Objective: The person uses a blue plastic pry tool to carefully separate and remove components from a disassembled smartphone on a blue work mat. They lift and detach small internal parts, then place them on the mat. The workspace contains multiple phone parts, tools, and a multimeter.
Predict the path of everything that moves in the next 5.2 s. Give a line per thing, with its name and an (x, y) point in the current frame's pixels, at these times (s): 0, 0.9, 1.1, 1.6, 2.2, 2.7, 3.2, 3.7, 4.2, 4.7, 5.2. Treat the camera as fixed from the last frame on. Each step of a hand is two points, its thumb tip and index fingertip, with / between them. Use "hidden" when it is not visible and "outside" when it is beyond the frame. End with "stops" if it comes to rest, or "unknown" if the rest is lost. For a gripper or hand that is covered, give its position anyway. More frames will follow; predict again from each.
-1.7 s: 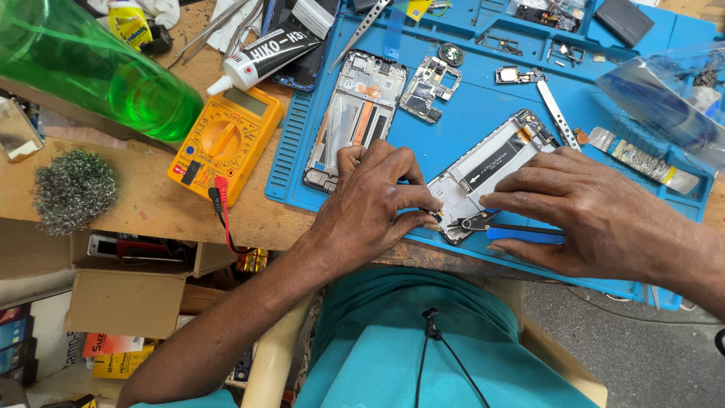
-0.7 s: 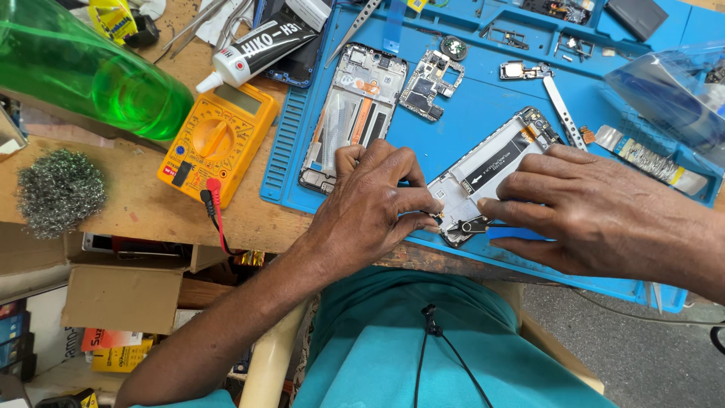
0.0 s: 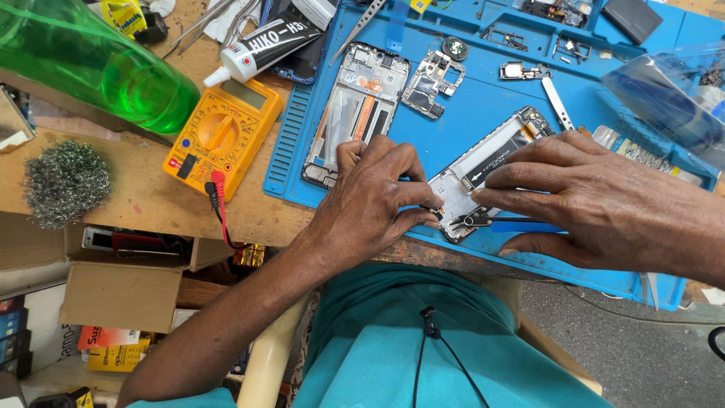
silver phone display frame with black flex cable: (489, 170) (489, 168) (490, 168) (491, 167) (496, 167) (508, 170) (517, 174) (489, 181) (619, 135) (430, 208) (422, 219)
blue-handled flush cutters: (512, 224) (508, 225) (509, 224) (515, 231) (634, 281) (617, 302) (624, 315) (658, 315) outside (712, 216) (690, 217)
left hand: (433, 226)/(436, 209) (435, 224)/(432, 209) (435, 227)/(433, 209) (435, 226)/(434, 210) (444, 241)/(444, 213) (468, 247)/(474, 224) (463, 222)/(501, 207) (474, 188)/(515, 211) (592, 118)/(621, 84) (380, 180)/(372, 142) (386, 217)/(350, 144)
right hand: (513, 253)/(480, 196) (504, 245)/(478, 205) (507, 245)/(479, 202) (511, 252)/(475, 201) (609, 295)/(630, 240) (593, 305)/(625, 267) (596, 316)/(635, 282) (624, 313)/(680, 278) (690, 232)/outside (576, 136)/(573, 124) (644, 130)/(636, 116)

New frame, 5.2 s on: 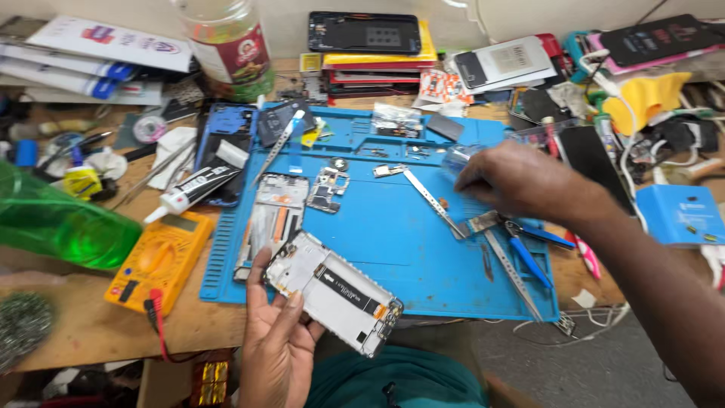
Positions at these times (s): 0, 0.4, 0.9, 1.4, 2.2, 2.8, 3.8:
silver phone display frame with black flex cable: (333, 292) (380, 249) (391, 272) (386, 280) stops
small orange flex component: (443, 204) (431, 205) (414, 206) (384, 216) (381, 227) stops
left hand: (298, 297)/(265, 247) (350, 241)/(334, 200) (366, 240)/(369, 204) (372, 241)/(381, 211) (373, 247)/(377, 216) stops
right hand: (465, 191)/(458, 183) (439, 198)/(434, 185) (422, 213)/(415, 197) (396, 220)/(386, 213) (387, 230)/(379, 219) stops

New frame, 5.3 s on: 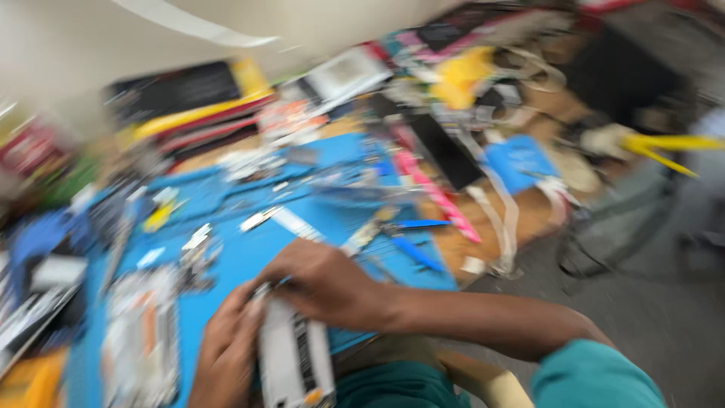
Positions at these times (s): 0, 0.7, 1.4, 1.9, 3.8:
silver phone display frame with black flex cable: (294, 351) (272, 323) (304, 328) (296, 335) (248, 348)
left hand: (255, 314)/(264, 292) (221, 294)/(224, 279) (276, 281)/(285, 268) (270, 290)/(287, 286) (239, 293)/(238, 270)
right hand: (277, 295)/(262, 282) (283, 285)/(276, 273) (307, 277)/(294, 256) unknown

